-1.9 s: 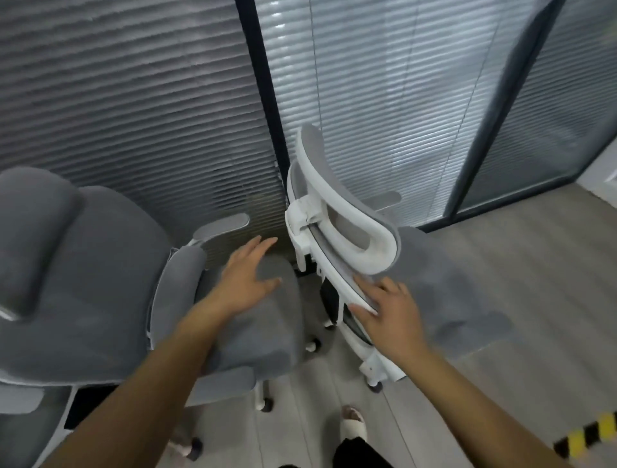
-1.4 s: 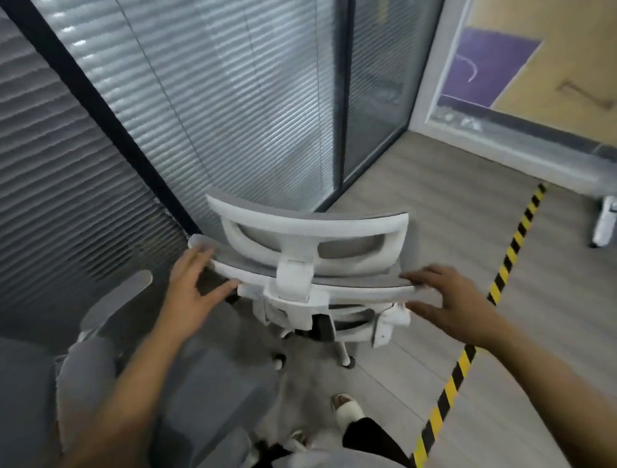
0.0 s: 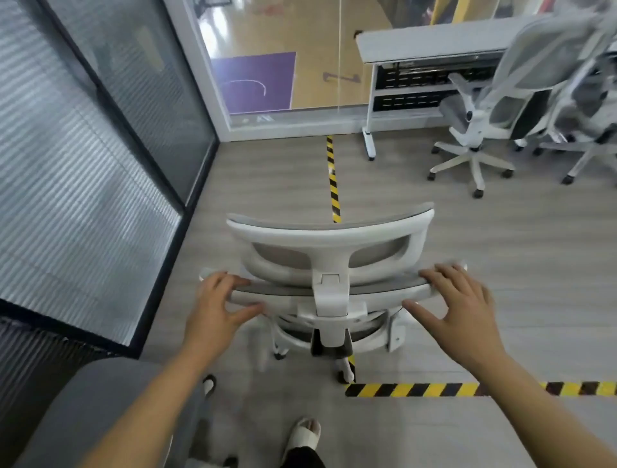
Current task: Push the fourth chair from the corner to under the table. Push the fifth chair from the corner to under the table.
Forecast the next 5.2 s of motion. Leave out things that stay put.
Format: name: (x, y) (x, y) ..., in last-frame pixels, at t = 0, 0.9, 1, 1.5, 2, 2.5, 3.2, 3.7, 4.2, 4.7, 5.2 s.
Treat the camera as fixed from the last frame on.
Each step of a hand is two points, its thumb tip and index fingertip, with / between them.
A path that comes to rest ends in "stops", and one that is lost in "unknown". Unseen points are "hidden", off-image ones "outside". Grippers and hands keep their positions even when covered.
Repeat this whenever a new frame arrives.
white office chair with grey mesh: (330, 294) outside outside outside outside outside outside outside hidden hidden hidden
left hand: (265, 307)/(251, 286) (570, 202)/(555, 188) (607, 189)/(589, 177) outside outside outside outside outside outside outside outside
right hand: (406, 300)/(419, 273) outside outside outside outside outside outside outside outside outside outside

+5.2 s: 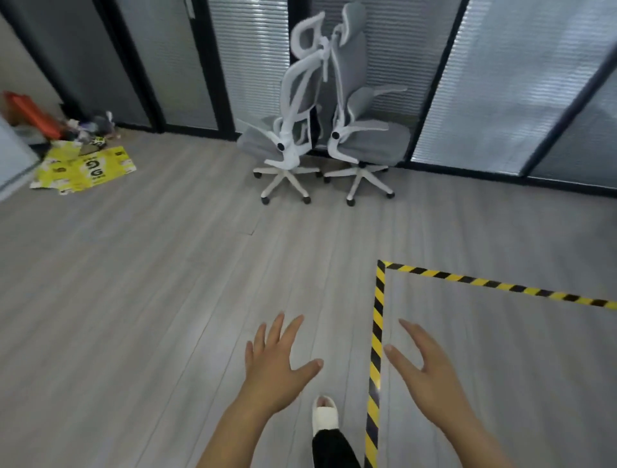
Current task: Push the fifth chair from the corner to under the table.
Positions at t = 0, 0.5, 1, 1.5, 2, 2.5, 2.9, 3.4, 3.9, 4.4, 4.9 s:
white office chair with grey mesh: (362, 111) (362, 111) (362, 111) (354, 98) (355, 100) (376, 112) (380, 115) (382, 126) (374, 140) (381, 160) (442, 203)
left hand: (322, 356)/(300, 311) (303, 208)/(285, 185) (302, 103)/(294, 86) (313, 71)/(309, 56) (313, 77)/(308, 53) (318, 67)/(318, 47) (349, 59)/(352, 50) (361, 72)/(361, 69) (349, 85)/(356, 82) (374, 99)/(386, 103) (449, 144)/(465, 149)
right hand: (386, 345)/(397, 317) (325, 192)/(332, 185) (329, 86)/(337, 79) (330, 53)/(337, 50) (337, 55)/(340, 48) (380, 70)/(381, 67) (381, 66)/(390, 68) (395, 78)/(404, 81) (361, 99)/(373, 103) (366, 129)/(378, 133) (432, 179)/(445, 193)

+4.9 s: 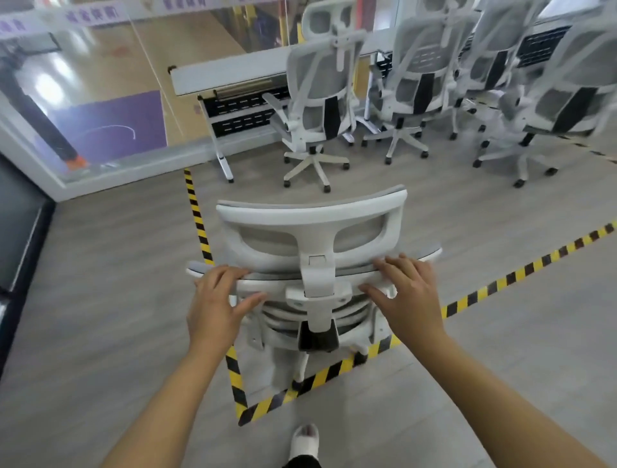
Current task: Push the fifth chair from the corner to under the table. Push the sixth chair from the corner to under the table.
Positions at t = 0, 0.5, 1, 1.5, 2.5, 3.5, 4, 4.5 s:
white office chair with grey mesh: (313, 294) (391, 142) (473, 73) (503, 42) (426, 168) stops
left hand: (262, 292)/(250, 275) (359, 164)/(351, 154) (437, 96)/(429, 92) (465, 67)/(458, 58) (486, 87)/(469, 74) (463, 292)/(455, 321) outside unknown
right hand: (366, 284)/(377, 264) (433, 169)/(444, 158) (494, 103)/(502, 96) (529, 65)/(535, 51) (506, 73)/(496, 68) (437, 240)/(401, 242) (232, 463)/outside outside

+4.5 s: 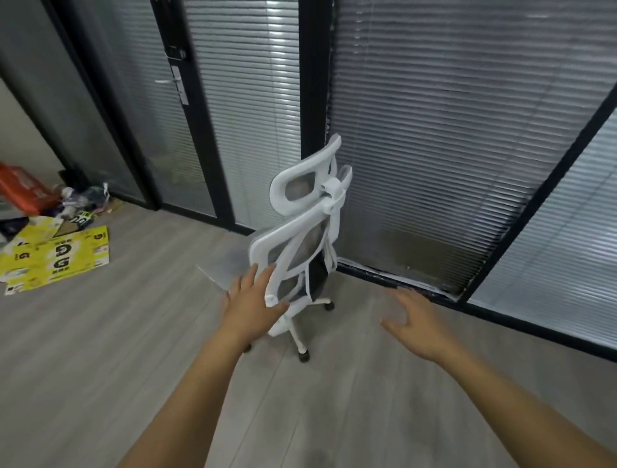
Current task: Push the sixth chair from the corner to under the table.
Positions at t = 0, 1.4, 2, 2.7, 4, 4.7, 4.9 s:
white office chair with grey mesh: (289, 251) (310, 284) (350, 385) outside hidden hidden hidden
left hand: (287, 299)/(272, 261) (258, 272)/(268, 258) (271, 360)/(287, 334) outside unknown
right hand: (379, 319)/(386, 290) (370, 261)/(370, 240) outside/(414, 459) outside unknown

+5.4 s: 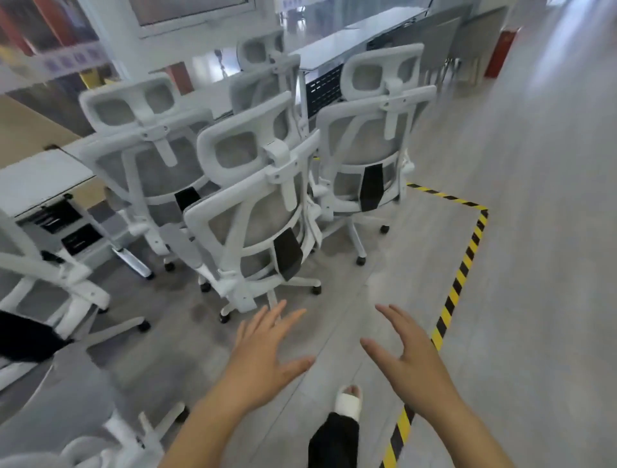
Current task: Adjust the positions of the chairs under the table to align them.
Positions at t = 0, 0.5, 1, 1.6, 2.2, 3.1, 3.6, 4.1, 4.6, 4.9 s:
white office chair with grey mesh: (366, 154) (366, 154) (353, 161) (357, 172) (391, 168) (379, 254) stops
left hand: (314, 351)/(305, 303) (413, 157)/(399, 136) (398, 98)/(373, 95) (418, 94)/(395, 98) (462, 92)/(443, 89) (535, 20)/(523, 5) (459, 56)/(439, 60) (384, 70)/(369, 73) (324, 57)/(308, 62) (286, 57)/(270, 59)
right hand: (364, 335)/(376, 300) (486, 161)/(495, 150) (483, 91)/(480, 84) (432, 79)/(426, 82) (461, 79)/(454, 82) (512, 42)/(495, 40) (467, 42)/(453, 42) (395, 38)/(383, 38) (331, 41)/(322, 40) (297, 47)/(289, 50)

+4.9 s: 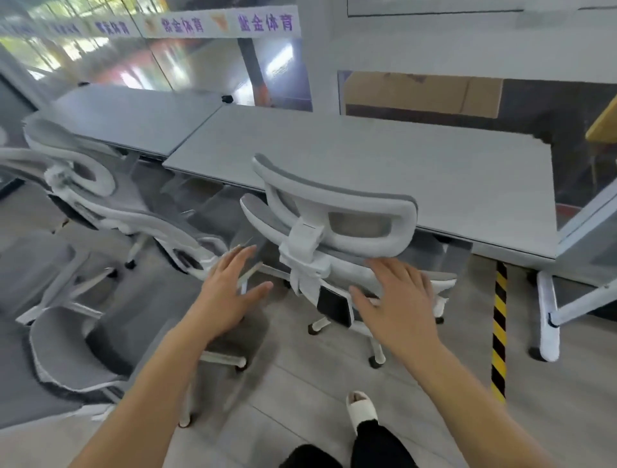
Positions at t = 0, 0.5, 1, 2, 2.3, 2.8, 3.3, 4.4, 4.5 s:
white office chair with grey mesh: (87, 357) (87, 357) (87, 357) (87, 357) (87, 357) (54, 363) outside outside outside
white office chair with grey mesh: (337, 261) (353, 269) (358, 304) (319, 296) stops
left hand: (271, 280)/(254, 245) (273, 234)/(274, 215) (261, 286)/(258, 265) (106, 377)/(97, 337) outside outside outside outside outside
right hand: (355, 289)/(365, 263) (334, 268)/(347, 260) (332, 317)/(348, 311) (116, 419)/(143, 378) outside outside outside outside outside

